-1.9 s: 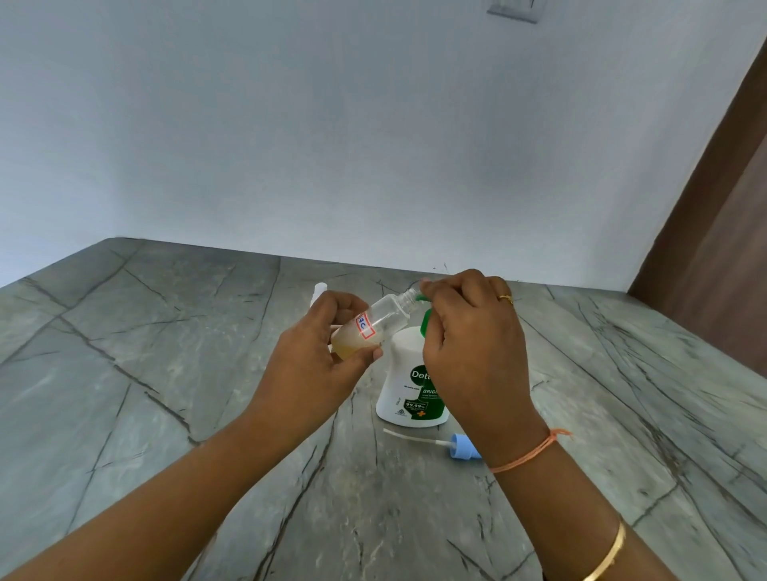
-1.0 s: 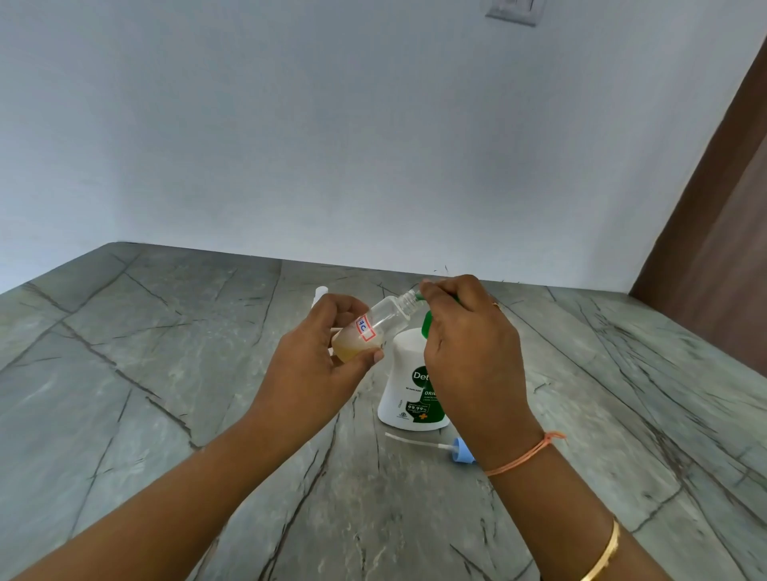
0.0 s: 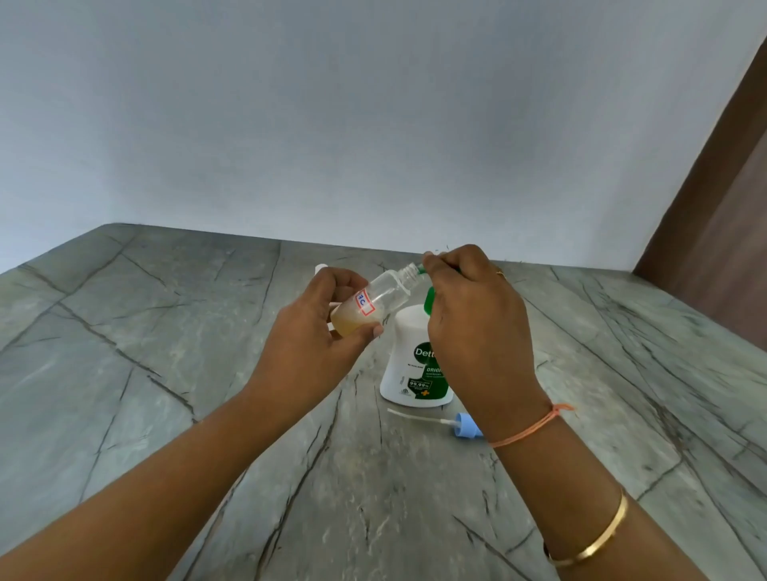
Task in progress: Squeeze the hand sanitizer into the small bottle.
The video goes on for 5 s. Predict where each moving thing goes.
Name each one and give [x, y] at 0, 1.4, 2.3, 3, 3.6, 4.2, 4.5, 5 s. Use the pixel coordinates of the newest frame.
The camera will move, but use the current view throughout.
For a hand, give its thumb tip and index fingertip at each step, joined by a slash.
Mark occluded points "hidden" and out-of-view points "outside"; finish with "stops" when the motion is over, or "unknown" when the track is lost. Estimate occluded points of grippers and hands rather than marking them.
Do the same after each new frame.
right hand: [446, 296]/[436, 265] [445, 290]/[430, 248] [442, 290]/[431, 250] [446, 284]/[432, 248] [444, 296]/[431, 267] [444, 295]/[433, 264] [448, 280]/[431, 250] [443, 301]/[432, 264]

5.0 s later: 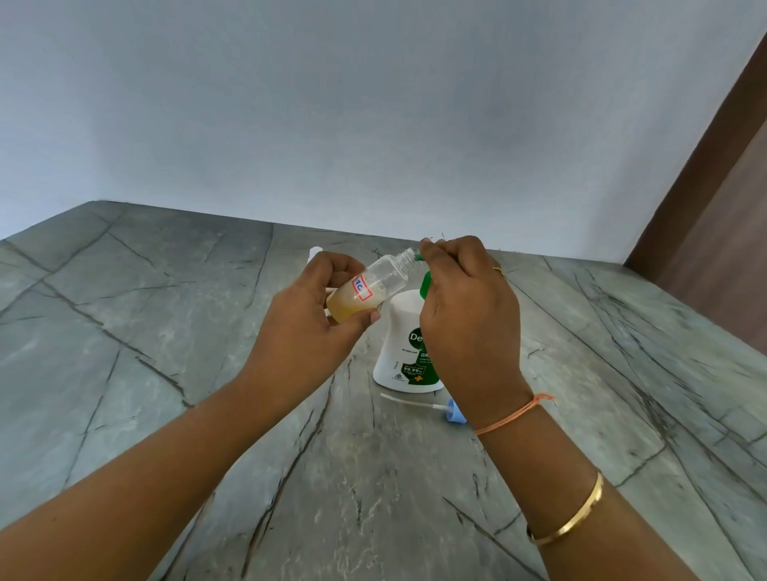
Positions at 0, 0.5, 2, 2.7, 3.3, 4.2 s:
right hand: [439, 287]/[429, 249] [443, 270]/[431, 236] [436, 280]/[436, 241] [440, 281]/[434, 242] [440, 282]/[431, 248] [446, 283]/[434, 241]

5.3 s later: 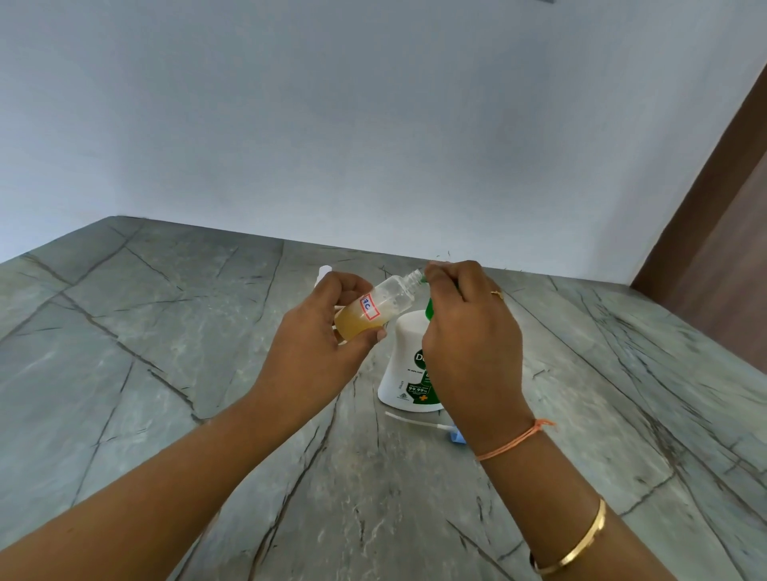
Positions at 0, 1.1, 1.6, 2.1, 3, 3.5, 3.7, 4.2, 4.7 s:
right hand: [442, 324]/[440, 280] [444, 321]/[442, 277] [443, 317]/[440, 274] [447, 299]/[438, 268] [445, 303]/[434, 271] [448, 302]/[435, 267] [446, 313]/[438, 273] [447, 306]/[436, 268] [444, 319]/[435, 277]

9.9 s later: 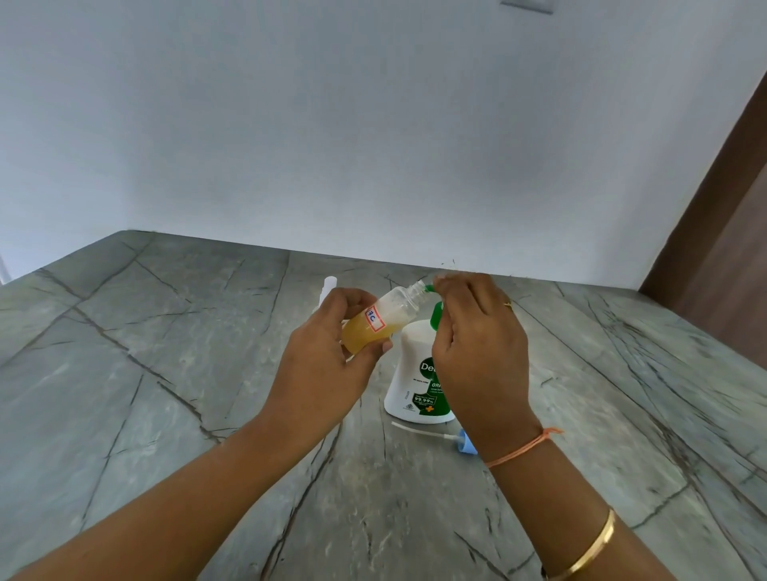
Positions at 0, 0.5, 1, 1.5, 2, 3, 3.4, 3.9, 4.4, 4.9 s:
right hand: [450, 321]/[442, 291] [449, 311]/[443, 290] [455, 306]/[445, 288] [455, 308]/[444, 290] [452, 314]/[441, 297] [454, 312]/[444, 290] [454, 308]/[446, 287] [454, 315]/[443, 291] [451, 320]/[444, 293] [452, 321]/[446, 293]

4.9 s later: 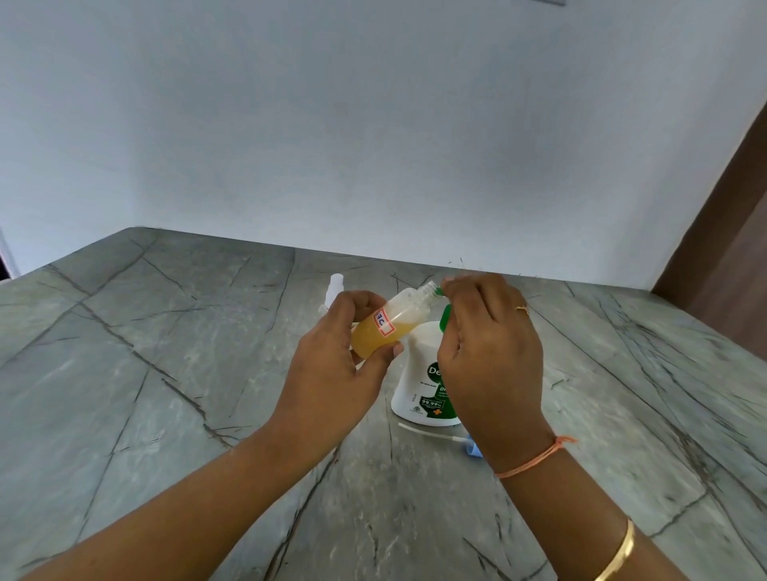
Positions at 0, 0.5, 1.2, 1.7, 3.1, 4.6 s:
right hand: [462, 320]/[456, 290] [468, 302]/[456, 286] [465, 320]/[456, 292] [467, 317]/[457, 291] [463, 310]/[455, 294] [461, 319]/[455, 294]

